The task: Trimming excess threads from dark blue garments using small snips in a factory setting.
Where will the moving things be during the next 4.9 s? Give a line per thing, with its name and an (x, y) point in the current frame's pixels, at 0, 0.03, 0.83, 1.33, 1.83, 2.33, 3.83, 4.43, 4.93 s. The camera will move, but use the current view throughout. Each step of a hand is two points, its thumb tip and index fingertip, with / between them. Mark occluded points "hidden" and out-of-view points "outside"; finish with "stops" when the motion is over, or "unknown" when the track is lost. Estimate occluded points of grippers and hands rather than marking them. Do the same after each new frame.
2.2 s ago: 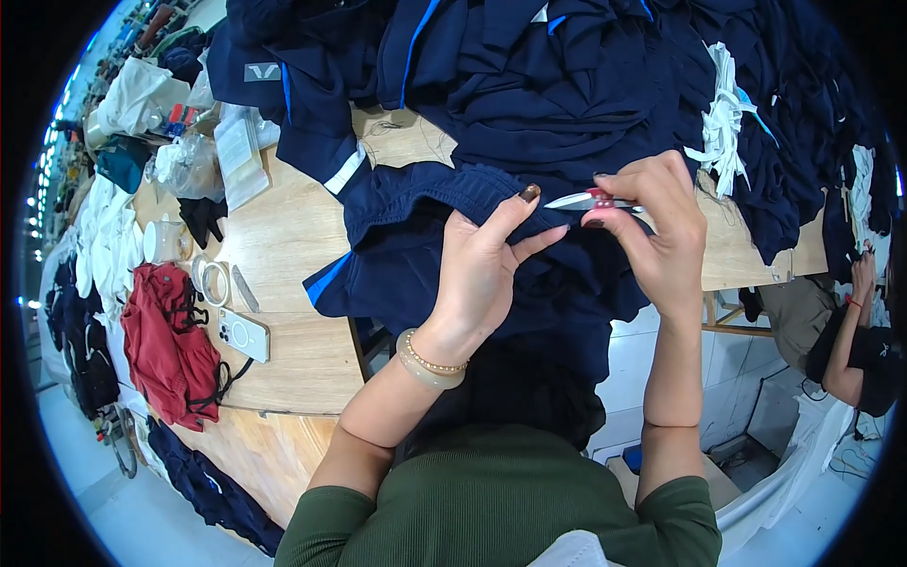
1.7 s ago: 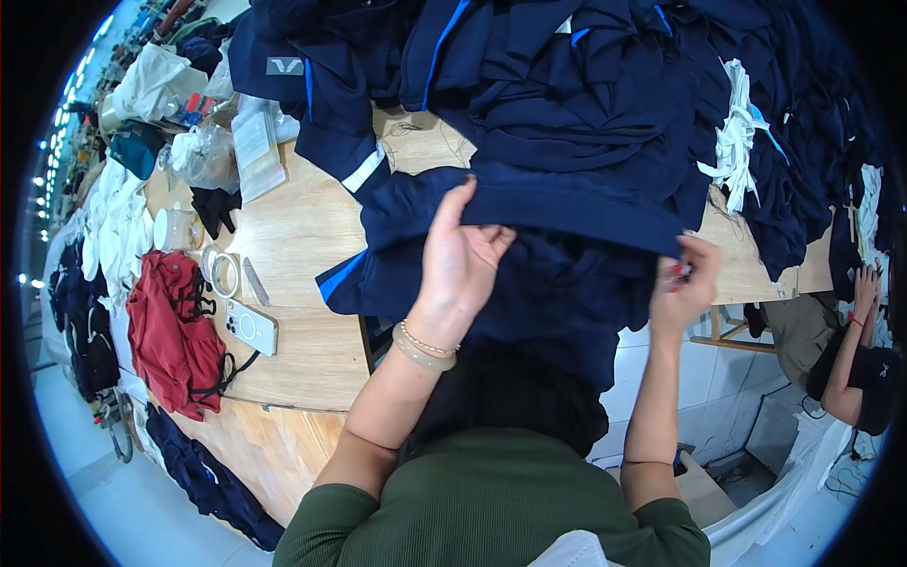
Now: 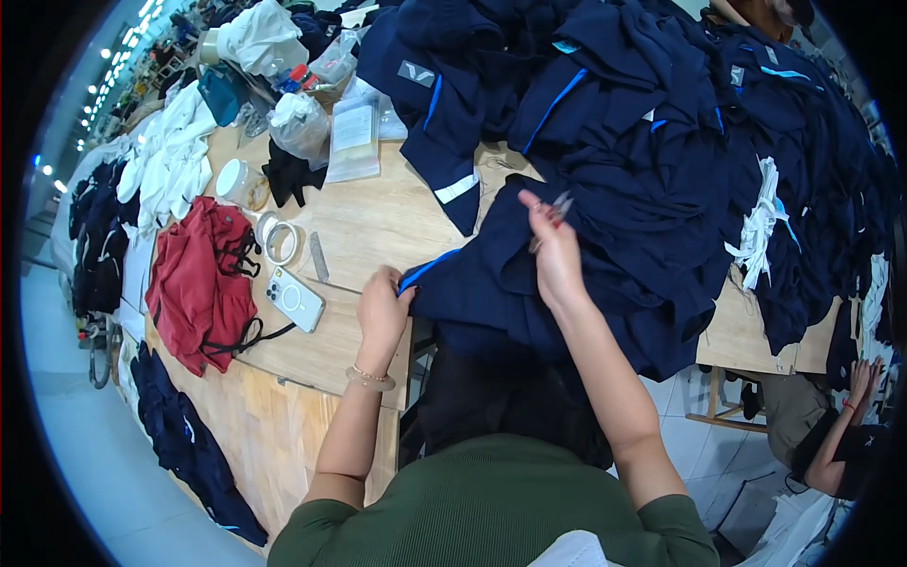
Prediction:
red-handled thread snips: (557, 213) (565, 208) (692, 271) (694, 281) (696, 275) (680, 274) (659, 258) (698, 262) (686, 265)
navy track pants with blue stripe: (517, 283) (514, 283) (558, 281) (587, 290) (577, 286) (579, 282) (579, 282) (575, 281) (572, 283)
left hand: (408, 292)/(398, 278) (406, 289)/(397, 277) (378, 216)/(373, 190) (637, 257)/(652, 238) (632, 249)/(636, 234) (632, 252)/(638, 231) (623, 245)/(638, 220) (620, 241)/(630, 233) (612, 240)/(619, 228)
right hand: (537, 206)/(522, 197) (551, 192)/(533, 186) (663, 263)/(672, 231) (666, 275)/(671, 239) (676, 267)/(680, 244) (672, 278)/(687, 264) (653, 264)/(665, 248) (678, 256)/(684, 249) (672, 263)/(670, 261)

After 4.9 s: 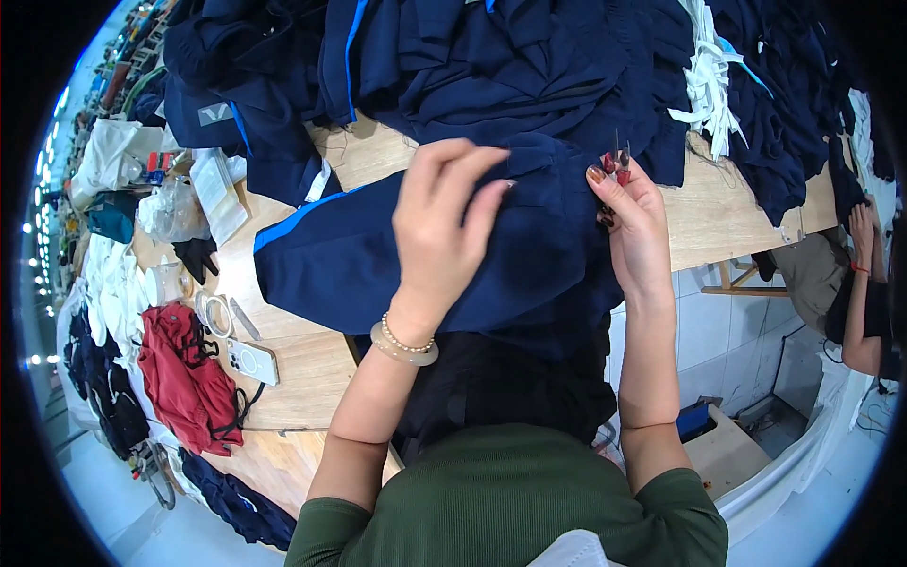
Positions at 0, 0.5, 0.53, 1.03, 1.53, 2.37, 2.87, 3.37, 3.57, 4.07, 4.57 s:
red-handled thread snips: (618, 166) (616, 159) (616, 158) (611, 145) (600, 190) (577, 186) (574, 182) (573, 181) (589, 177) (640, 167) (612, 173)
left hand: (489, 178)/(488, 161) (508, 151)/(517, 145) (509, 152)/(517, 145) (513, 161)/(521, 150) (529, 166)/(525, 154) (530, 181)/(529, 171) (531, 181)/(530, 174) (529, 182)/(529, 174) (527, 173)/(523, 165) (407, 117)/(428, 112) (495, 168)/(502, 169)
right hand: (595, 170)/(592, 167) (595, 168)/(597, 173) (596, 167)/(598, 174) (604, 161)/(592, 170) (616, 189)/(593, 217) (587, 185)/(569, 213) (582, 186)/(564, 202) (581, 183)/(563, 203) (597, 185)/(577, 209) (642, 171)/(614, 171) (613, 179)/(595, 184)

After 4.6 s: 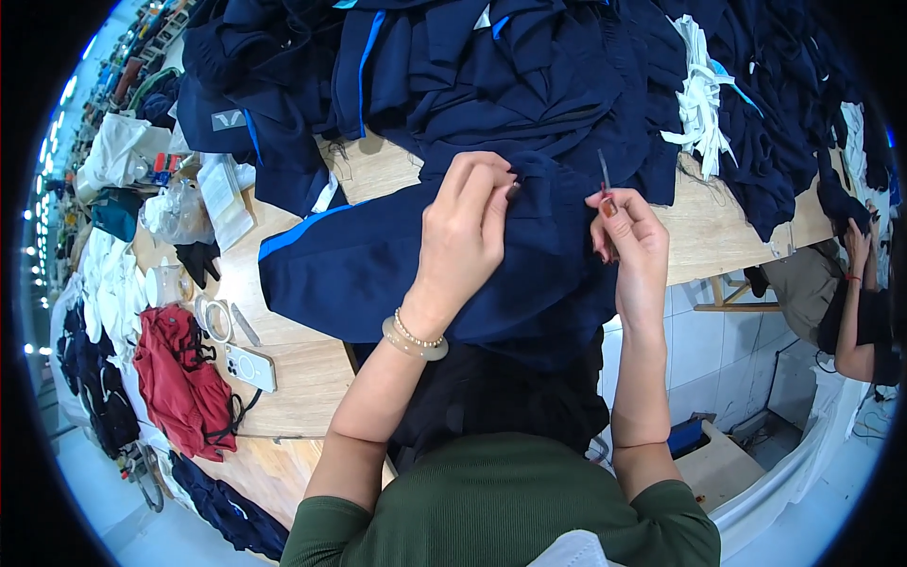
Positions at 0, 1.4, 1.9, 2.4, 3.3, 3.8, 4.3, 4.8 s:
red-handled thread snips: (607, 193) (566, 213) (564, 210) (672, 195) (654, 197) (670, 177) (541, 194) (529, 195)
navy track pants with blue stripe: (468, 258) (460, 267) (461, 267) (449, 258) (474, 267) (477, 261) (466, 276) (464, 273)
left hand: (497, 186)/(504, 188) (512, 245)/(513, 250) (514, 245)/(514, 250) (586, 383)/(566, 366) (507, 270)/(508, 248) (497, 206)/(498, 207) (489, 197)/(491, 201) (486, 198)/(486, 200)
right hand: (607, 199)/(590, 203) (572, 214)/(559, 237) (571, 212)/(558, 234) (648, 193)/(635, 196) (631, 200)/(629, 196) (652, 186)/(653, 187) (550, 203)/(565, 188) (540, 203)/(546, 183)

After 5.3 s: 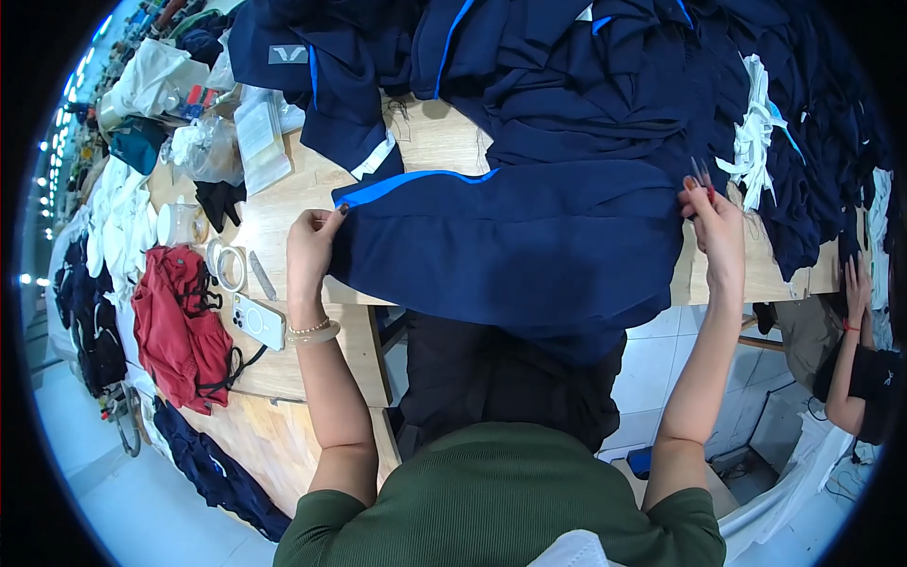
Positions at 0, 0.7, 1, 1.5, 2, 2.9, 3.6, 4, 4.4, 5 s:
red-handled thread snips: (701, 183) (734, 145) (750, 233) (742, 239) (739, 239) (615, 198) (779, 179) (768, 195) (751, 225) (749, 234)
navy track pants with blue stripe: (513, 248) (531, 239) (539, 220) (540, 231) (533, 229) (526, 236) (582, 233) (590, 233) (582, 247) (597, 249)
left hand: (332, 209)/(325, 216) (305, 181)/(319, 176) (317, 211)/(323, 203) (330, 214)/(341, 213) (331, 223)/(340, 218) (364, 184)/(440, 180) (457, 205)/(446, 192) (484, 150)/(483, 133) (459, 180)/(463, 184) (508, 200)/(520, 199)
right hand: (692, 180)/(685, 196) (718, 163)/(722, 156) (731, 226)/(734, 223) (720, 229)/(719, 224) (717, 230)/(716, 226) (587, 190)/(581, 173) (745, 154)/(746, 157) (744, 182)/(741, 182) (724, 228)/(726, 229) (722, 238)/(724, 234)

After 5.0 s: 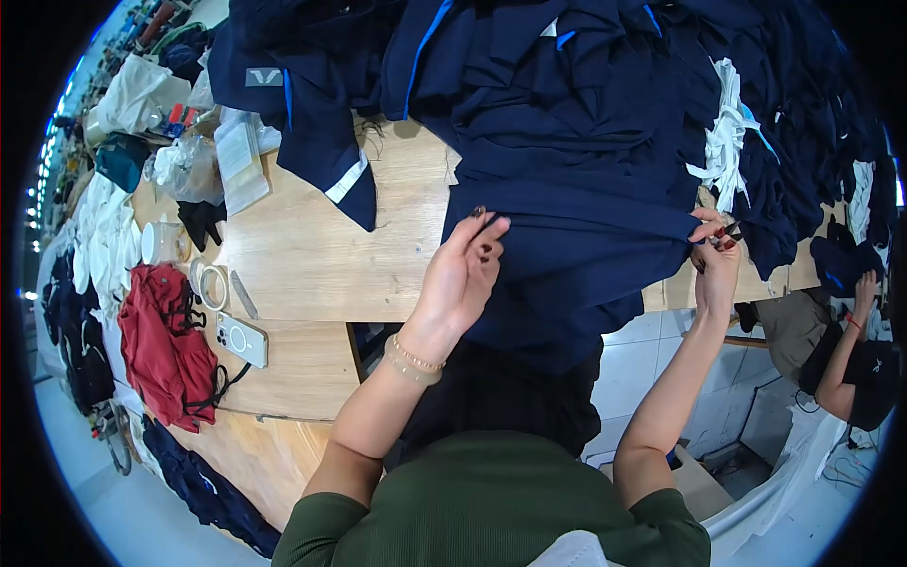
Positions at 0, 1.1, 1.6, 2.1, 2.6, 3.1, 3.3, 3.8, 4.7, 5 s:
red-handled thread snips: (723, 238) (616, 250) (587, 246) (599, 251) (636, 238) (577, 269) stops
navy track pants with blue stripe: (567, 262) (551, 267) stops
left hand: (478, 217)/(489, 216) (488, 234)/(503, 236) (493, 243)/(511, 238) (482, 238)/(509, 235) (485, 237)/(514, 235) (485, 236)/(506, 241) (484, 237)/(503, 239) (483, 235)/(505, 240) (484, 234)/(509, 234) (486, 230)/(508, 225)
right hand: (695, 243)/(697, 240) (603, 263)/(623, 239) (576, 259)/(599, 232) (582, 261)/(614, 238) (629, 252)/(630, 233) (567, 285)/(577, 264) (567, 283)/(576, 264) (565, 280)/(574, 262) (568, 273)/(575, 252) (580, 269)/(578, 253)

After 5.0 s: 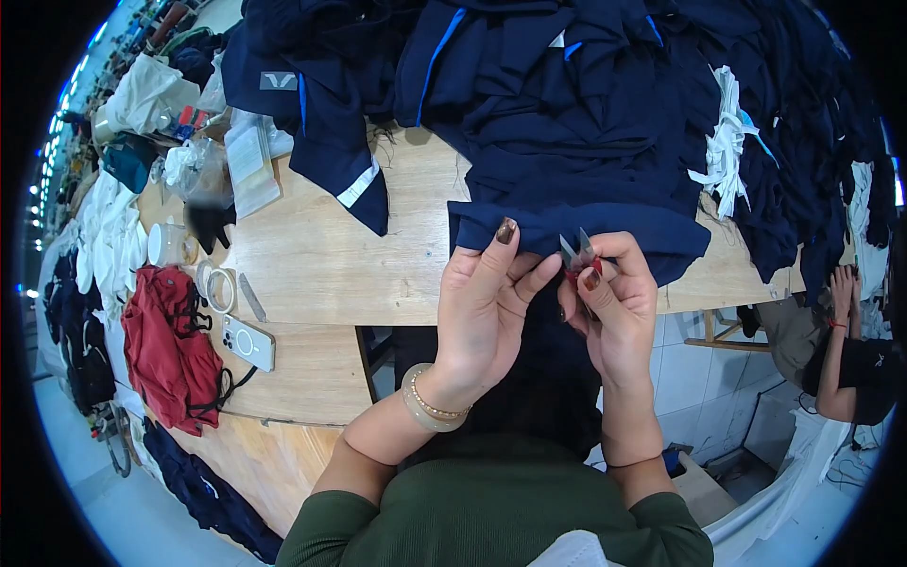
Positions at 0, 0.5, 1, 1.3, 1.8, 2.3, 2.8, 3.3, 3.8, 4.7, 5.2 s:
red-handled thread snips: (582, 264) (584, 264) (661, 255) (586, 263) (581, 266) (579, 267) (615, 262) (578, 267) stops
right hand: (589, 269)/(587, 253) (580, 272)/(584, 256) (683, 255)/(663, 236) (579, 276)/(580, 262) (572, 276)/(574, 266) (569, 275)/(573, 268) (602, 277)/(608, 256) (572, 276)/(576, 273) stops

